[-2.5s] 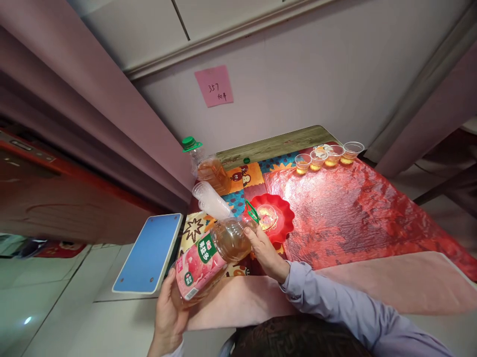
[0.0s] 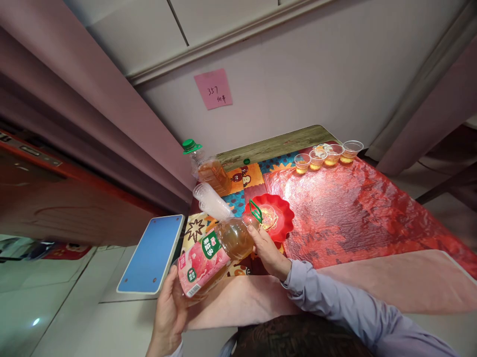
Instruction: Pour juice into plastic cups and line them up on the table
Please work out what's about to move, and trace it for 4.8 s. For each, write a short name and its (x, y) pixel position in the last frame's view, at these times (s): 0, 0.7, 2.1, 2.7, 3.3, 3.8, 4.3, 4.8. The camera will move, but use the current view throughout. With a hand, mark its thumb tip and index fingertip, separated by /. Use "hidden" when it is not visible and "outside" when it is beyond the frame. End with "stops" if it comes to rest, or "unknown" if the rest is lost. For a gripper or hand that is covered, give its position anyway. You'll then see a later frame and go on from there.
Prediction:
open juice bottle with green handle and pink label: (215, 254) (215, 254) (214, 256) (214, 256) (216, 255) (217, 250) (195, 258) (195, 254)
left hand: (181, 265)/(186, 255) (181, 266)/(187, 256) (181, 266)/(187, 257) (181, 265)/(187, 257) (183, 265)/(190, 251) (193, 256)/(209, 242) (225, 274)/(194, 252) (223, 272)/(201, 256)
right hand: (248, 223)/(239, 219) (247, 223)/(239, 218) (249, 223)/(241, 217) (248, 223)/(241, 218) (243, 224)/(238, 215) (210, 256)/(217, 229) (171, 269)/(191, 230) (259, 225)/(261, 199)

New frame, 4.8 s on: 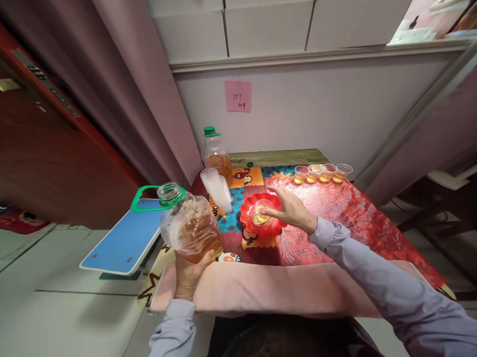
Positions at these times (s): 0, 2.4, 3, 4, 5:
open juice bottle with green handle and pink label: (191, 228) (181, 235) (191, 230) (193, 229) (189, 228)
clear plastic cup: (262, 211) (285, 174) stops
clear plastic cup: hidden hidden (209, 180) (211, 182) (265, 208)
left hand: (216, 250)/(195, 233) (206, 248)/(193, 240) (212, 250)/(202, 240) (212, 250)/(197, 234) (212, 247)/(198, 233)
right hand: (259, 212)/(264, 191) (284, 171)/(287, 165) (222, 190)/(216, 188) (218, 186)/(221, 188) (269, 211)/(268, 214)

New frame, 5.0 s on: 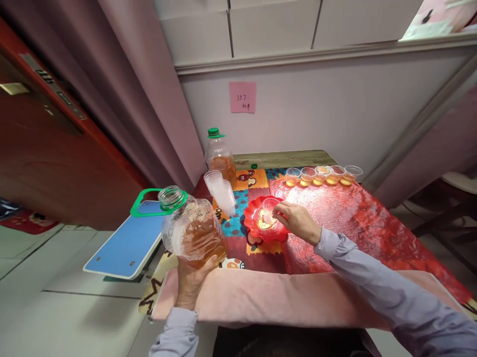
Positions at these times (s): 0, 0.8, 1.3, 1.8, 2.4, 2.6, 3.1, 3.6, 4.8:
open juice bottle with green handle and pink label: (193, 231) (193, 230) (199, 230) (227, 222) (232, 223) (232, 221) (223, 230) (215, 239) (217, 235)
right hand: (275, 214)/(274, 217) (277, 214)/(278, 201) (245, 234)/(248, 213) (240, 234)/(248, 188) (252, 224)/(258, 197) (254, 222)/(260, 194) (252, 224)/(253, 197) (250, 223)/(244, 205) unknown

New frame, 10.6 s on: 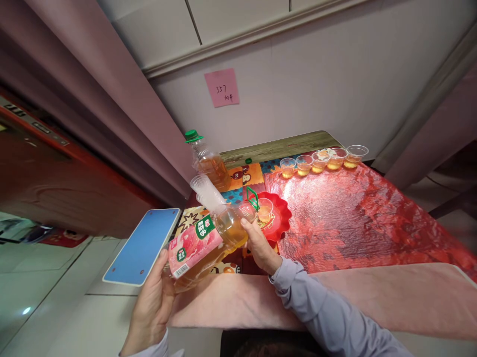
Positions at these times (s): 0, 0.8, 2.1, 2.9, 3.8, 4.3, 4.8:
open juice bottle with green handle and pink label: (209, 242) (210, 242) (190, 241) (190, 238) (188, 241) stops
clear plastic cup: (264, 210) (264, 210) (264, 210) (263, 210) (272, 166) (271, 169) (272, 171)
left hand: (173, 252)/(179, 239) (175, 251)/(180, 239) (173, 252)/(189, 237) (178, 250)/(186, 236) (177, 250)/(186, 237) (173, 254)/(182, 235) (174, 248)/(185, 230)
right hand: (242, 218)/(237, 208) (242, 218)/(237, 208) (182, 253)/(197, 209) (256, 217)/(265, 201) (265, 168)/(273, 159) (265, 173)/(273, 165) (265, 170)/(274, 158)

